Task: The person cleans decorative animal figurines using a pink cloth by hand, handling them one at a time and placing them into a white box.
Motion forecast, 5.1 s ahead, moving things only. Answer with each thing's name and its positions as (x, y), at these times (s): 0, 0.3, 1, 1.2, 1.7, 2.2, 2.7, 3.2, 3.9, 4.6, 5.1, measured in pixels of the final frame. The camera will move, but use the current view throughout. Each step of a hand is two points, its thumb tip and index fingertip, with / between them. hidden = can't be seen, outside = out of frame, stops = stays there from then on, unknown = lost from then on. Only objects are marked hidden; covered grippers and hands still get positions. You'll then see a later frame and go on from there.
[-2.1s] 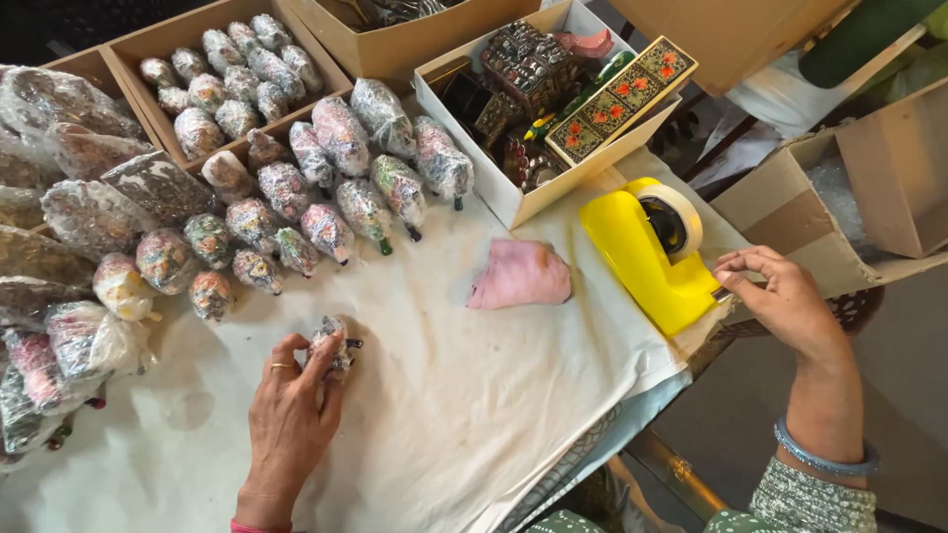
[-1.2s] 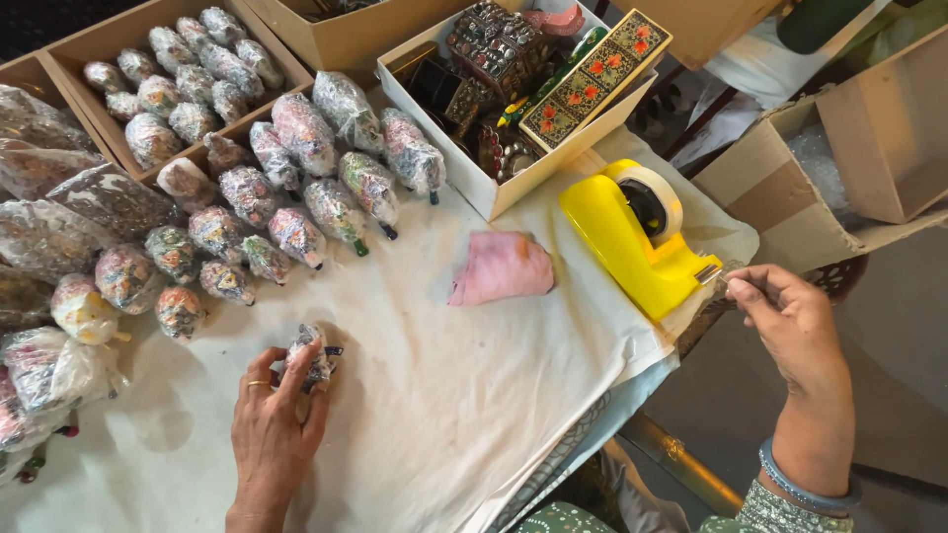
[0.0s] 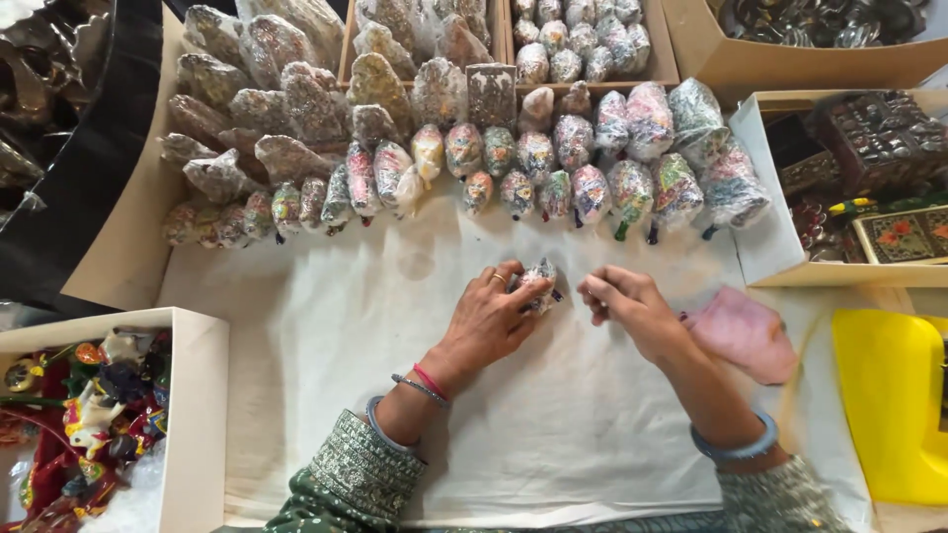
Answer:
left hand: (532, 319)/(551, 281) (527, 316)/(548, 279) (528, 314)/(547, 277) (526, 313)/(546, 275) (525, 314)/(546, 276) (528, 312)/(540, 274) (533, 308)/(542, 272) (529, 300)/(532, 263) (534, 301)/(538, 270) (529, 298)/(533, 276) (532, 296)/(528, 273)
right hand: (590, 283)/(582, 293) (568, 277)/(564, 286) (555, 278)/(555, 286) (553, 277)/(554, 287) (554, 280)/(557, 282) (575, 272)/(571, 272) (559, 274)/(566, 255) (561, 287)/(554, 274) (550, 285)/(555, 257) (541, 295)/(548, 272) (546, 293)/(557, 259)

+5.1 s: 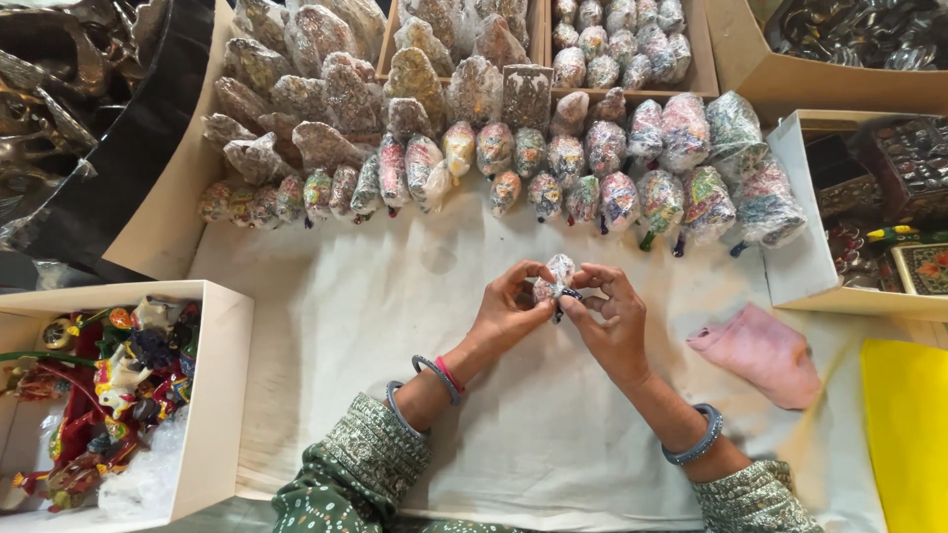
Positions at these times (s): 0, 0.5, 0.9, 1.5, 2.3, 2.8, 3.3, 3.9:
small bubble-wrapped figurine with dark blue legs: (555, 283) (558, 283) (541, 268) (524, 276) (532, 277) (535, 271) (544, 273) (532, 260)
left hand: (554, 303)/(552, 281) (552, 296)/(545, 264) (528, 274)/(525, 246) (511, 284)/(512, 255) (520, 283)/(519, 256) (524, 284)/(525, 254) (534, 279)/(532, 256) (534, 270)/(522, 249)
right hand: (569, 301)/(583, 269) (567, 294)/(593, 269) (638, 284)/(649, 272) outside outside outside (774, 431)/(772, 414) (543, 273)/(550, 270)

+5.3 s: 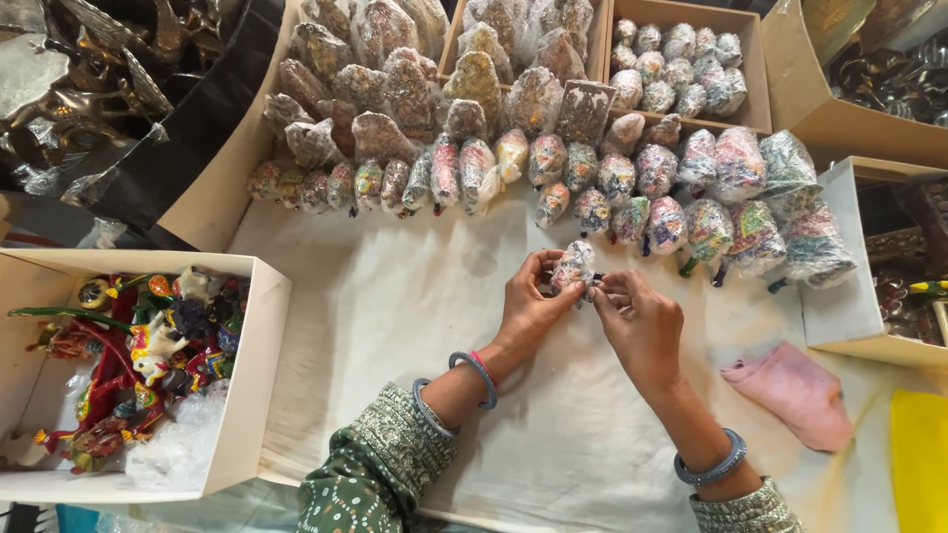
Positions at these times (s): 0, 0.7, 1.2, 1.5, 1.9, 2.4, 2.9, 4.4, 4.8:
small bubble-wrapped figurine with dark blue legs: (573, 269) (573, 267) (580, 271) (581, 271) (585, 279) (601, 284) (607, 295) (531, 247) (535, 216)
left hand: (580, 283)/(566, 255) (563, 270)/(562, 253) (564, 270)/(579, 263) (563, 268)/(580, 263) (561, 273)/(585, 262) (575, 294)/(596, 262) (579, 287)/(601, 263) (531, 247)/(511, 232) (537, 222)/(512, 208)
right hand: (593, 290)/(609, 281) (601, 292)/(591, 278) (589, 295)/(579, 275) (602, 302)/(605, 280) (597, 295)/(600, 260) (606, 293)/(608, 264) (590, 302)/(619, 267) (578, 319)/(589, 287) (566, 322)/(568, 296)

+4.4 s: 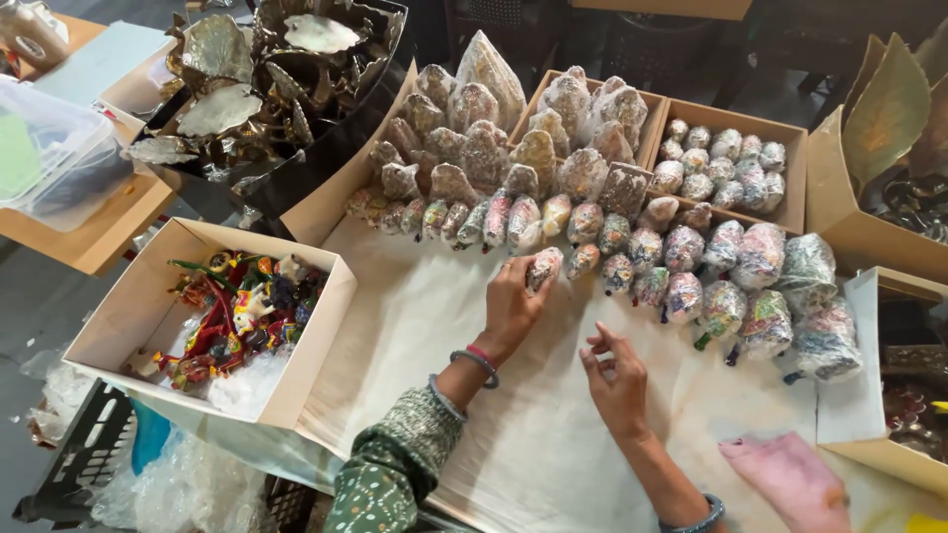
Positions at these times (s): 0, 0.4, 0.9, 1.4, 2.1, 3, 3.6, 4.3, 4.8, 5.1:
small bubble-wrapped figurine with dark blue legs: (544, 266) (552, 252) (553, 248) (554, 248) (564, 250) stops
left hand: (551, 276)/(536, 260) (564, 260)/(544, 244) (563, 262)/(544, 259) (558, 261)/(542, 258) (550, 443)/(558, 386) (165, 527)/(138, 522) (227, 329)/(204, 311) (249, 325)/(232, 297) (251, 325)/(226, 290) (253, 321)/(233, 303)
right hand: (584, 349)/(598, 322) (574, 350)/(579, 327) (571, 350)/(574, 332) (571, 353)/(573, 339) (573, 356)/(578, 340) (495, 401)/(481, 352) (576, 381)/(572, 360) (605, 385)/(603, 372) (604, 393)/(601, 379) (605, 395)/(600, 383)

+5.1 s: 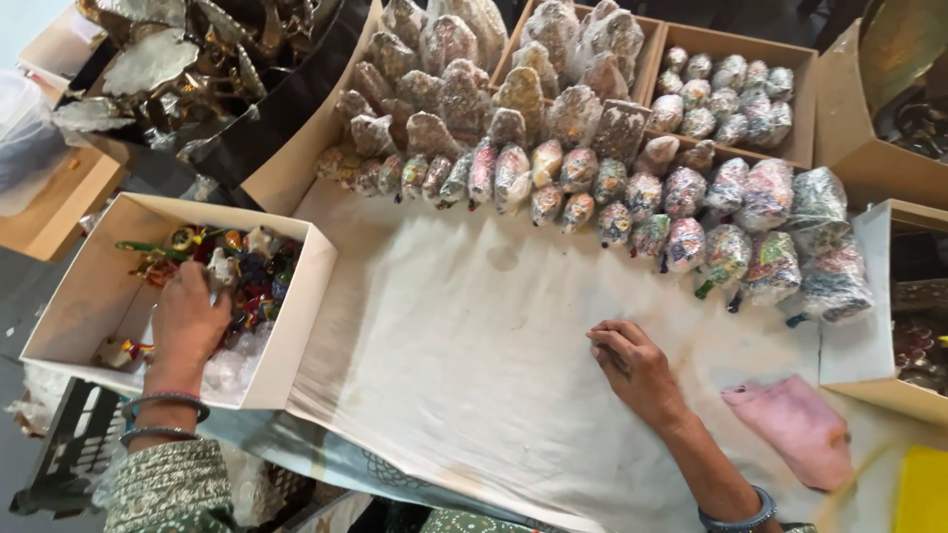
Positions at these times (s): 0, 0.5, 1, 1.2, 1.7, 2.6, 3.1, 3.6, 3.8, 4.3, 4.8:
pink cloth: (792, 428) (792, 428) (792, 428) (792, 428) (674, 349) (611, 331) (594, 338) (612, 332) (606, 336) (608, 315) (630, 312)
white elephant figurine with red and yellow saddle: (221, 272) (227, 274) (304, 212) (515, 273) (629, 329) (598, 304) (588, 288) (597, 293) (598, 291) (582, 322) (584, 314)
left hand: (226, 293)/(201, 275) (230, 294)/(209, 267) (331, 207)/(343, 195) (479, 266)/(496, 264) (614, 325)/(630, 328) (595, 302)/(599, 294) (574, 283)/(594, 267) (597, 305)/(604, 274) (589, 292)/(600, 271) (578, 289)/(605, 311) (566, 277)/(602, 292)
right hand: (597, 348)/(592, 336) (610, 345)/(607, 335) (621, 360)/(620, 342) (710, 388)/(728, 357) (700, 373)/(718, 339) (608, 337)/(629, 310) (607, 354)/(604, 324) (611, 346)/(609, 316) (619, 350)/(610, 319) (606, 333)/(602, 294) (629, 335)/(631, 303)

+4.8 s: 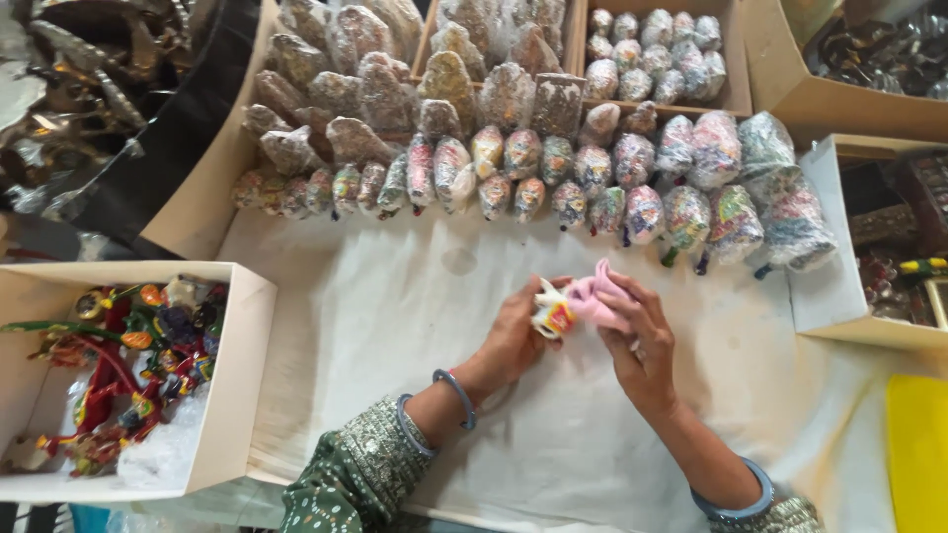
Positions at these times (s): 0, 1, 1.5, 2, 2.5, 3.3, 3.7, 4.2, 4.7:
pink cloth: (597, 299) (589, 320) (555, 342) (568, 315) (570, 323) (595, 323) (601, 337) (629, 311) (590, 330)
white elephant figurine with red and yellow saddle: (552, 311) (572, 332) (563, 301) (547, 301) (565, 290) (565, 345) (563, 350) (576, 306) (553, 293)
left hand: (528, 277)/(567, 285) (561, 307)/(584, 292) (539, 297)/(563, 288) (532, 288)/(563, 310) (547, 294)/(569, 295) (553, 302)/(591, 321) (553, 301)/(585, 343) (567, 315)/(579, 302) (539, 295)/(554, 279)
right hand: (601, 328)/(598, 297) (558, 347)/(588, 297) (576, 361)/(560, 349) (575, 336)/(569, 304) (574, 344)/(558, 320) (596, 334)/(588, 317) (574, 355)/(582, 329) (613, 318)/(625, 279) (590, 346)/(585, 314)

